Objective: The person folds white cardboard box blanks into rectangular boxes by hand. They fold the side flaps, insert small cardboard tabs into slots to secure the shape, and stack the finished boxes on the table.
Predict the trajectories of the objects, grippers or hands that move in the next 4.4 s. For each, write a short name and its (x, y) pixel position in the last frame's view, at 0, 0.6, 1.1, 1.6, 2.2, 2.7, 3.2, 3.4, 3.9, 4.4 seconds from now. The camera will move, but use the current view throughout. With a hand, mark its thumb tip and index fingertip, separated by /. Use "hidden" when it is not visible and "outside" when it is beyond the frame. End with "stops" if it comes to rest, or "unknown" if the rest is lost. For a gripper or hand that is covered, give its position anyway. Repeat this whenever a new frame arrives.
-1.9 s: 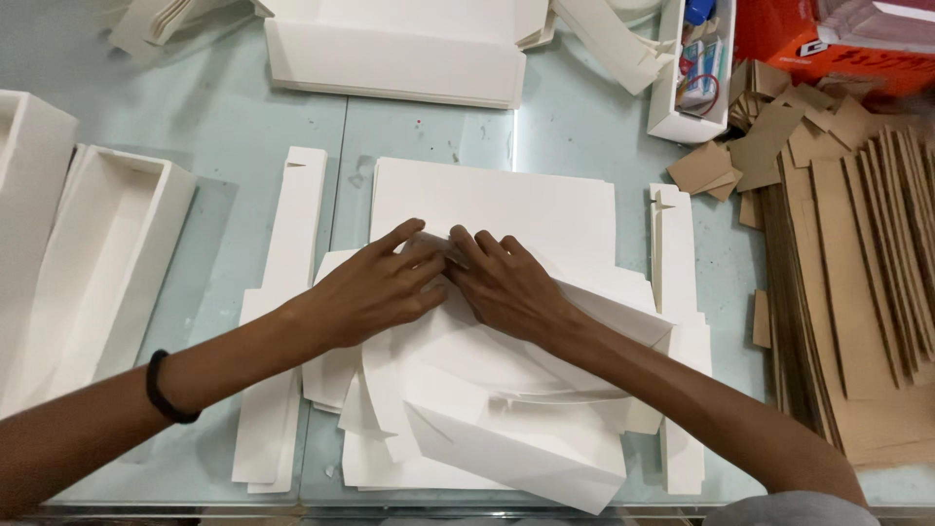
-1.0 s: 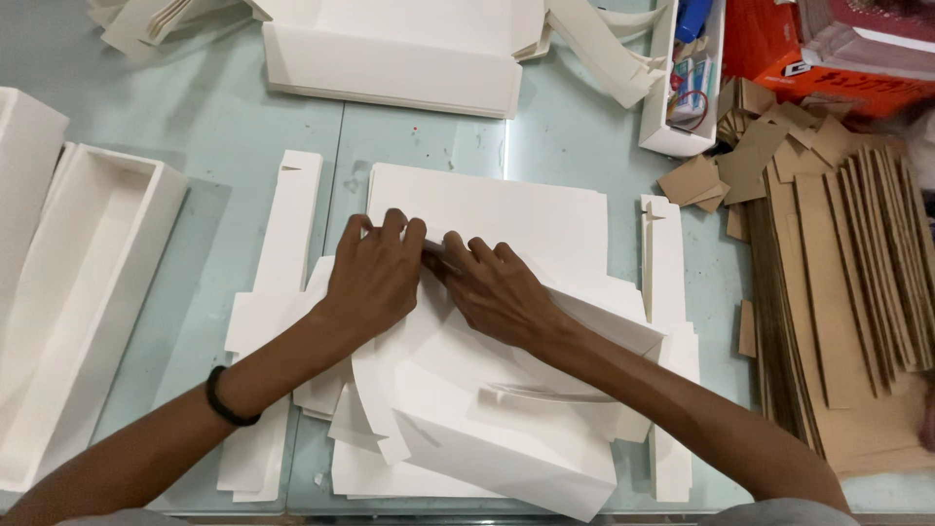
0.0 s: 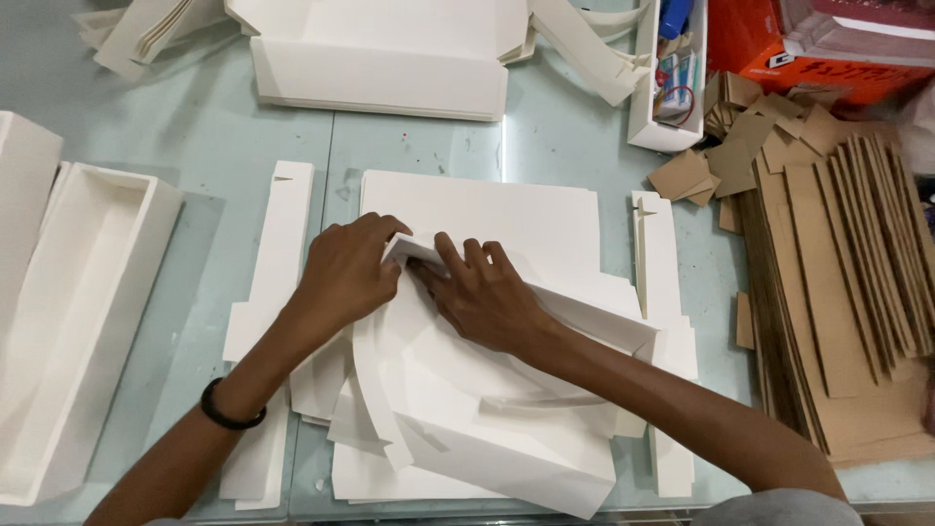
white cardboard box: (494, 377) (492, 372) (479, 353) (480, 356) (479, 362) (480, 362) (482, 364) (480, 347) (477, 324) (491, 298)
left hand: (388, 262)/(403, 234) (389, 309)/(410, 281) (486, 262)/(488, 248) (556, 244)/(545, 241) (562, 251)/(543, 241) (556, 255)/(546, 237) (564, 266)/(561, 223) (559, 221)/(625, 178) (358, 212)/(332, 234) (421, 251)/(401, 210)
right hand: (435, 296)/(420, 268) (566, 293)/(572, 284) (570, 278)/(587, 258) (582, 290)/(592, 237) (589, 294)/(584, 241) (606, 292)/(596, 254) (586, 290)/(578, 261) (587, 279)/(581, 240) (613, 299)/(610, 287) (557, 266)/(558, 261)

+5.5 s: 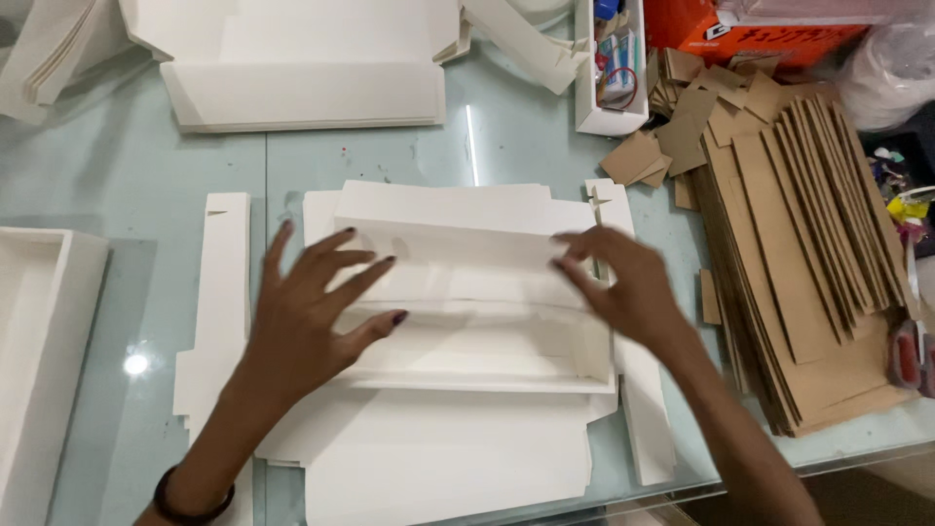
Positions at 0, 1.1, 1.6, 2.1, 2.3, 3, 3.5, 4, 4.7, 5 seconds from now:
white cardboard box: (465, 321) (445, 342) (457, 334) (461, 332) (453, 333) (472, 320) (470, 319) (477, 320) (458, 332) (455, 333)
small brown cardboard tab: hidden (395, 271) (337, 284) (337, 285) hidden hidden hidden hidden hidden hidden
small brown cardboard tab: hidden hidden (349, 405) (342, 397) (340, 396) (603, 268) hidden hidden hidden hidden
long brown cardboard strip: hidden hidden hidden hidden hidden hidden hidden (792, 259) (482, 287) (456, 313)
left hand: (401, 313)/(392, 265) (359, 343)/(348, 278) (345, 418)/(349, 402) (329, 407)/(344, 375) (329, 405)/(342, 375) (510, 406)/(522, 367) (503, 395)/(492, 372) (426, 341)/(436, 325) (361, 305)/(369, 267) (367, 310)/(374, 294)
right hand: (558, 263)/(559, 245) (418, 257)/(419, 222) (363, 252)/(349, 253) (357, 258)/(342, 264) (349, 298)/(323, 303) (625, 269)/(621, 246) (592, 288)/(632, 333) (804, 275)/(795, 285) (525, 296)/(508, 285) (514, 322)/(503, 313)

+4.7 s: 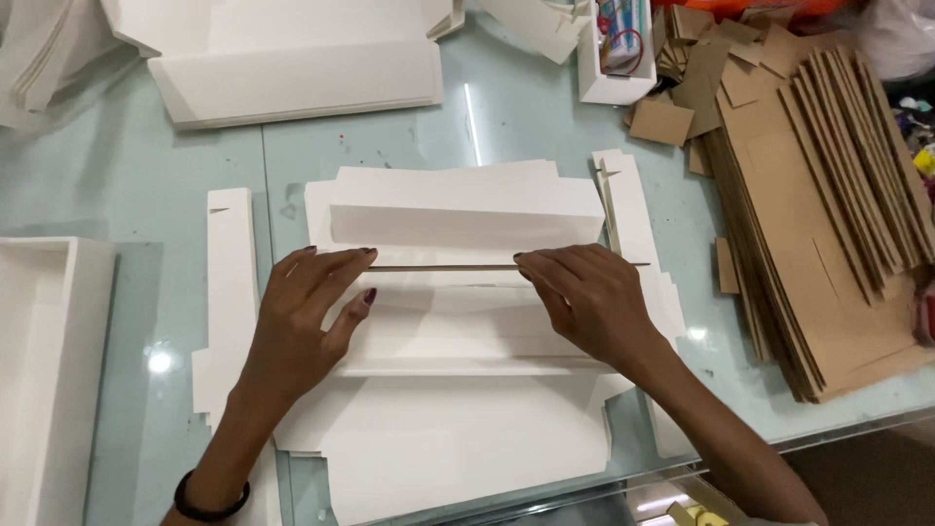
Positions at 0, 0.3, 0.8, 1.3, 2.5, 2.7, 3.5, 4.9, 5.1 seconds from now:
white cardboard box: (467, 314) (464, 315) (464, 323) (463, 326) (478, 324) (477, 327) outside (102, 326) (102, 326)
white cardboard box blank: (292, 32) (292, 32) (292, 32) (292, 32) (292, 32) (292, 32) (292, 32) outside (477, 232)
long brown cardboard strip: (489, 267) (464, 295) (467, 304) (462, 306) hidden hidden hidden hidden hidden
left hand: (368, 292)/(373, 254) (375, 298)/(381, 280) (363, 313)/(342, 311) (356, 318)/(332, 301) (386, 295)/(387, 281) (402, 301)/(407, 282) (59, 411)/(50, 385) outside (9, 380)/(13, 362)
right hand: (533, 274)/(515, 264) (523, 301)/(511, 293) (589, 306)/(581, 302) (588, 302)/(591, 290) (580, 302)/(577, 284) (574, 312)/(565, 277) (536, 208)/(522, 194) (713, 61)/(706, 8) (622, 364)/(599, 333)

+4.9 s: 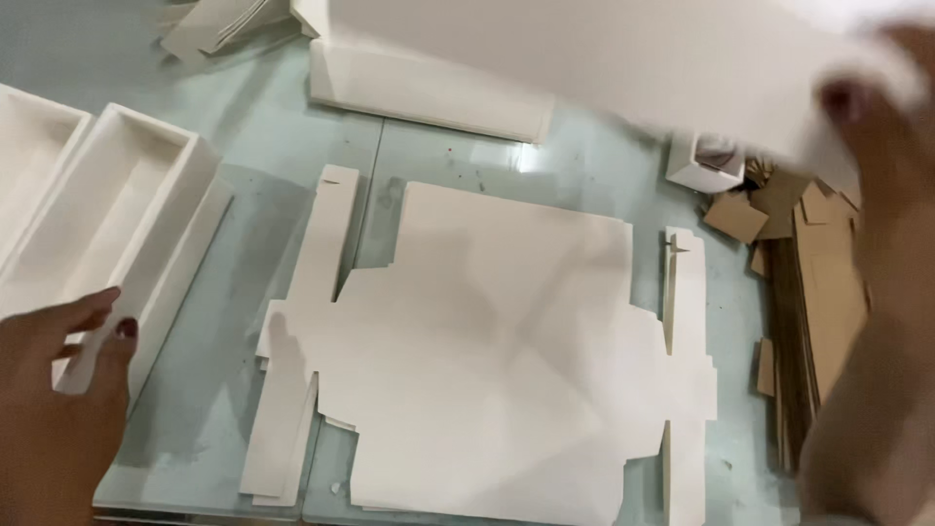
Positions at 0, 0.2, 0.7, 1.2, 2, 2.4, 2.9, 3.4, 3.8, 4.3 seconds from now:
white cardboard box blank: (643, 51) (601, 275) (574, 348) (562, 353) (582, 336) (581, 339) (580, 338) (580, 343) (572, 342) (561, 343)
long brown cardboard strip: hidden hidden hidden hidden hidden hidden outside outside outside (549, 282)
left hand: (116, 323)/(100, 287) (154, 279)/(161, 264) (378, 300)/(402, 290) (444, 300)/(463, 248) (463, 277)/(469, 264) (461, 278)/(465, 257) (462, 276)/(465, 258) (459, 279)/(463, 260) (459, 278)/(462, 263) (466, 277)/(432, 214)
right hand: (860, 188)/(859, 143) (692, 426)/(678, 391) (815, 350)/(745, 361) (675, 369)/(689, 303) (917, 350)/outside outside outside outside outside (604, 296)/(581, 282)

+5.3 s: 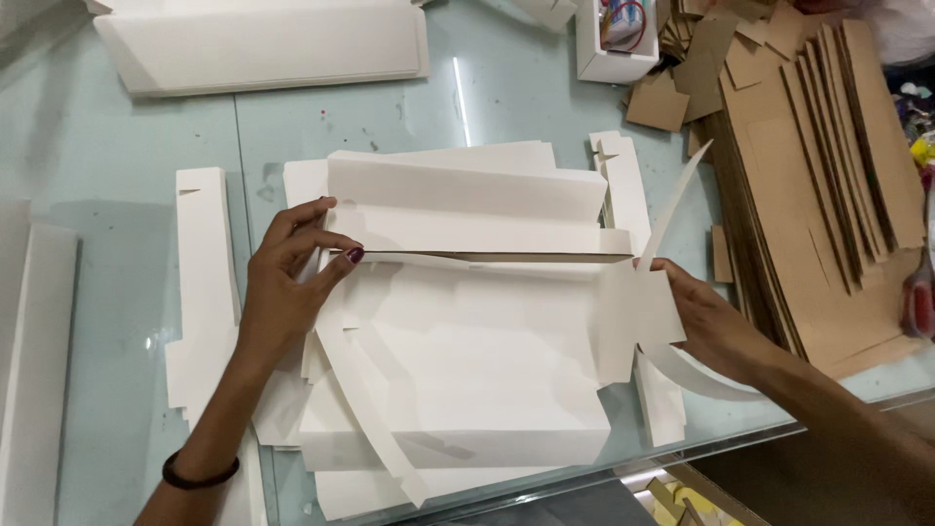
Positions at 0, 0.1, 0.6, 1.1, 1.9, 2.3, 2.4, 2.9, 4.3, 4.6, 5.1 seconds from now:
white cardboard box blank: (467, 314) (469, 315) (466, 315) (466, 320) (468, 323) (466, 326) (466, 328) (471, 337) (479, 340) (468, 340) (467, 347)
long brown cardboard strip: (485, 257) (487, 259) (487, 257) (484, 251) (481, 266) (478, 272) (478, 273) (476, 274) hidden hidden hidden
left hand: (353, 254)/(355, 245) (353, 255)/(354, 246) (362, 256)/(360, 246) (355, 252)/(363, 243) (352, 272)/(360, 273) (353, 282)/(356, 264) (354, 284)/(335, 242) (354, 281)/(341, 272) (379, 262)/(371, 218) (382, 246)/(382, 236) (360, 248)/(374, 181)
right hand: (655, 298)/(637, 279) (663, 292)/(629, 280) (622, 302)/(628, 298) (583, 278)/(584, 217) (586, 273)/(584, 269) (584, 278)/(581, 267) (582, 276)/(597, 258) (583, 276)/(606, 271) (589, 276)/(585, 243) (544, 273)/(534, 239) (410, 257)/(364, 245)

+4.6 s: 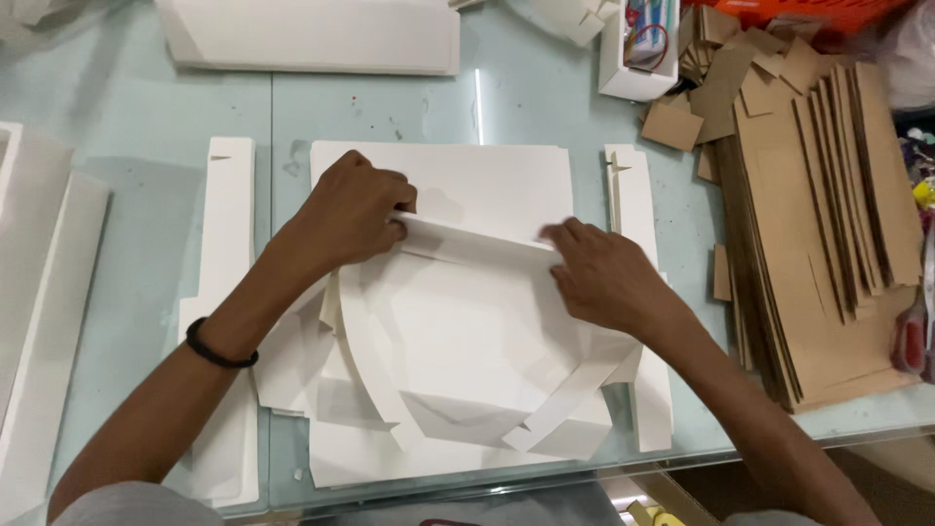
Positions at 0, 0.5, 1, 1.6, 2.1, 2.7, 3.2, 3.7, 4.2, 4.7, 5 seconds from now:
white cardboard box blank: (470, 329) (469, 334) (480, 337) (472, 341) (466, 343) (468, 335) (471, 337) (448, 363) (443, 366) (445, 357) (444, 355)
left hand: (395, 230)/(397, 220) (376, 228)/(396, 164) (348, 287)/(367, 241) (343, 291)/(370, 279) (340, 261)/(331, 255) (360, 219)/(365, 196) (366, 222)/(372, 193) (435, 281)/(440, 255) (460, 262)/(439, 250) (505, 234)/(504, 212) (508, 234)/(513, 208)
right hand: (549, 270)/(543, 237) (422, 242)/(380, 226) (425, 246)/(407, 239) (425, 247)/(409, 240) (426, 243)/(392, 226) (420, 245)/(386, 223) (431, 245)/(396, 223) (520, 246)/(519, 233) (527, 258)/(516, 230) (553, 283)/(523, 219) (555, 284)/(517, 228)

